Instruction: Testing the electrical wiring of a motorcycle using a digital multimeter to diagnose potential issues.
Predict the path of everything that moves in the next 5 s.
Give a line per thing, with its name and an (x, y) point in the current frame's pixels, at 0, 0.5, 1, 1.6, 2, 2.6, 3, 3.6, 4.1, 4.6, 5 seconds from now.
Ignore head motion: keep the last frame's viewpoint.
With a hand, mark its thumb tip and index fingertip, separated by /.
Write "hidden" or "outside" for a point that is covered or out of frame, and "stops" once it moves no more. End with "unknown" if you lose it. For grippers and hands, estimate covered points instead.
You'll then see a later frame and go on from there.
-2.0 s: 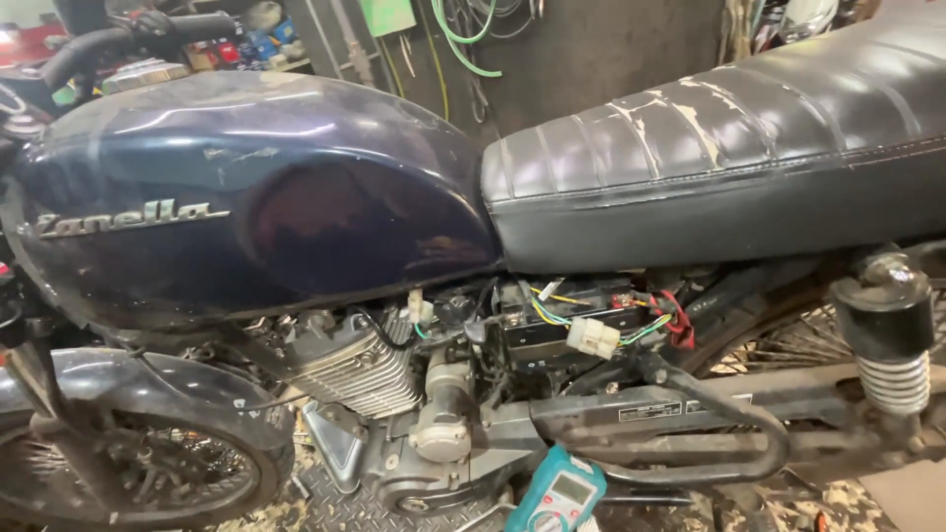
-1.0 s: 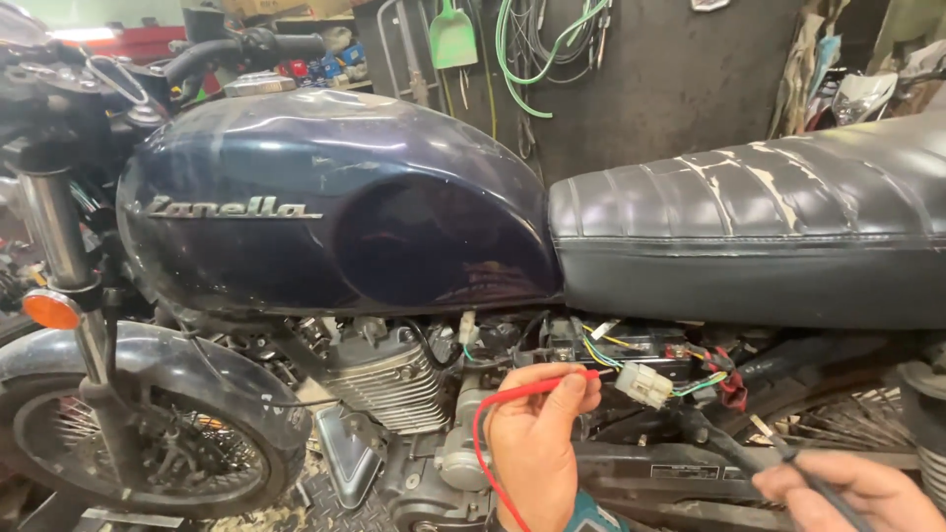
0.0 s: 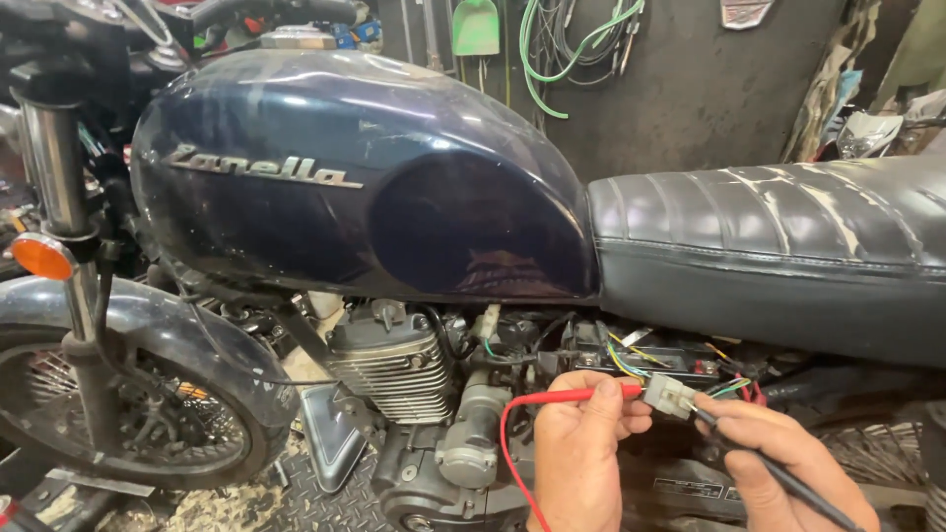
red multimeter probe: (584, 395) (581, 390) (569, 391) (570, 387) (572, 388) (568, 384) (583, 390) stops
black multimeter probe: (773, 468) (774, 439) (752, 433) (763, 430) (743, 416) (731, 413) (740, 424) (746, 424) (757, 426) (745, 420) (742, 418)
right hand: (734, 452)/(716, 425) (728, 413)/(718, 390) (715, 411)/(705, 388) (722, 409)/(719, 392) (704, 395)/(694, 381) (689, 393)/(676, 371) (697, 396)/(684, 377) (702, 399)/(690, 377) stops

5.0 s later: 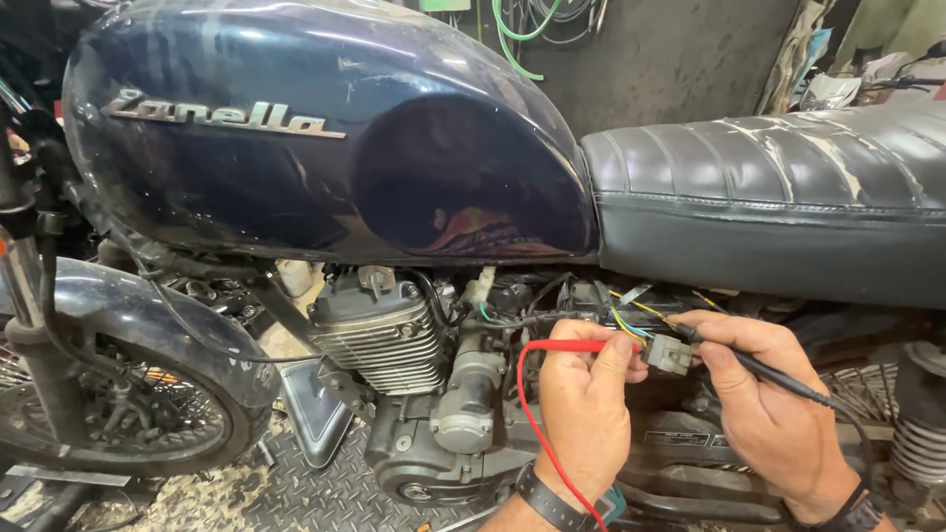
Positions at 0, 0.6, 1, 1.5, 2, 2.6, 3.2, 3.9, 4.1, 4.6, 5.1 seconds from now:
right hand: (712, 349)/(701, 332) (707, 343)/(686, 332) (711, 346)/(688, 329) (709, 341)/(682, 326) (724, 353)/(701, 332) (723, 353)/(706, 333) (724, 351)/(718, 333) (718, 351)/(703, 332) stops

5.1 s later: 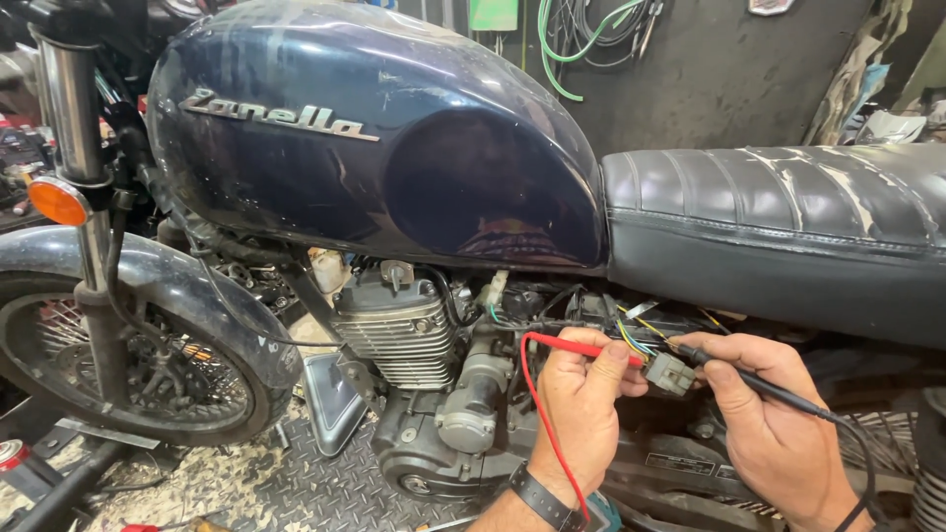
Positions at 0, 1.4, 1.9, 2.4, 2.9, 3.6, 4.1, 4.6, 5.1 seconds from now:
red multimeter probe: (590, 350) (580, 358) (572, 354) (570, 358) (567, 362) (563, 367) (594, 369) (579, 361) (577, 361)
black multimeter probe: (754, 381) (775, 405) (790, 482) (778, 429) (708, 379) (713, 381) (708, 373) (703, 365) (725, 369)
white plastic wiring connector: (670, 374) (668, 371) (662, 368) (662, 368) (647, 371) (654, 379) (658, 375) (661, 372) (660, 368)
left hand: (621, 343)/(618, 354) (606, 347)/(609, 353) (597, 347)/(603, 352) (597, 353)/(601, 354) (591, 356)/(594, 359) (590, 362)/(599, 365) (624, 360)/(621, 361) (621, 356)/(616, 360) (608, 353)/(605, 357)
right hand: (715, 365)/(695, 345) (741, 402)/(731, 381) (755, 461)/(743, 435) (720, 406)/(725, 392) (660, 365)/(659, 350) (669, 360)/(658, 344) unknown

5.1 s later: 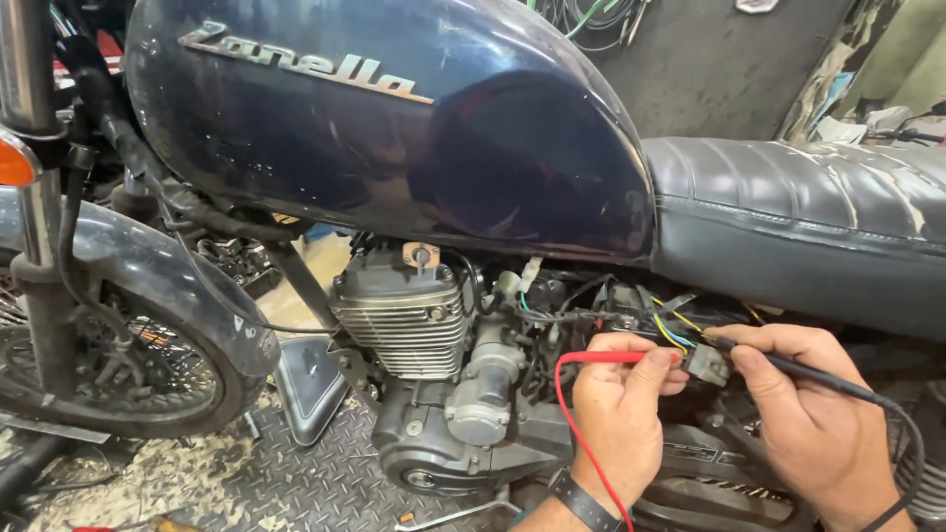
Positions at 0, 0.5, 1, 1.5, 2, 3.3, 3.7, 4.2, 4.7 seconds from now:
red multimeter probe: (627, 356) (614, 356) (602, 350) stops
black multimeter probe: (795, 368) (786, 359) (776, 352) (778, 354) (771, 352) (789, 368) (787, 351) (773, 340) (776, 337)
left hand: (663, 349)/(656, 352) (649, 346)/(645, 348) (633, 339)/(633, 342) (638, 334)/(635, 343) (639, 337)/(634, 341) (634, 335)/(636, 340) stops
right hand: (747, 351)/(725, 337) (739, 345)/(738, 343) (733, 344)/(740, 340) (729, 344)/(736, 338) (726, 340)/(730, 338) (744, 365)/(746, 352) (735, 338)/(730, 336) (728, 327)/(727, 329) (732, 326)/(739, 325)

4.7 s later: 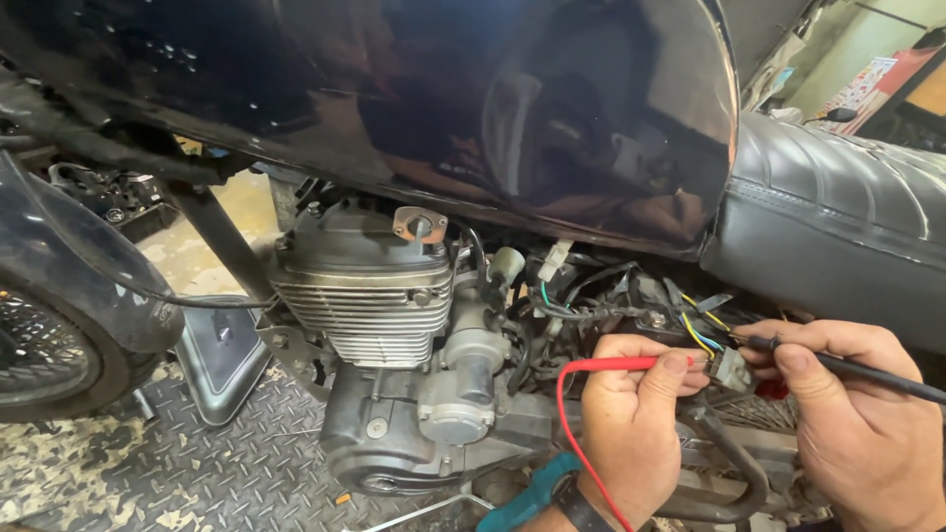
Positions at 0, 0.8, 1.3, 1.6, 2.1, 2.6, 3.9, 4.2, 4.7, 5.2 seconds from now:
red multimeter probe: (630, 364) (658, 342) (676, 350) (671, 352) (642, 366) (644, 364) (658, 369) (657, 363) (665, 356) (666, 365)
black multimeter probe: (843, 365) (772, 347) (870, 373) (871, 378) (858, 388) (871, 392) (844, 385) (860, 389) (859, 381) (857, 379)
white plastic wiring connector: (735, 371) (741, 370) (770, 380) (774, 382) (756, 380) (754, 378) (752, 383) (760, 384) (753, 385) (751, 388)
left hand: (675, 350)/(672, 356) (718, 353)/(703, 353) (723, 354)/(707, 350) (718, 354)/(703, 350) (700, 362)/(690, 344) (696, 360)/(692, 350) (710, 364)/(705, 357) (710, 358)/(708, 354) (720, 356)/(714, 362) (724, 360)/(722, 360)
right hand: (789, 347)/(793, 345) (788, 346)/(755, 343) (803, 353)/(790, 347) (810, 364)/(785, 343) (791, 373)/(767, 349) (799, 376)/(775, 363) (785, 369)/(764, 350) (799, 372)/(770, 350) (792, 367)/(763, 349) (789, 366)/(760, 351)

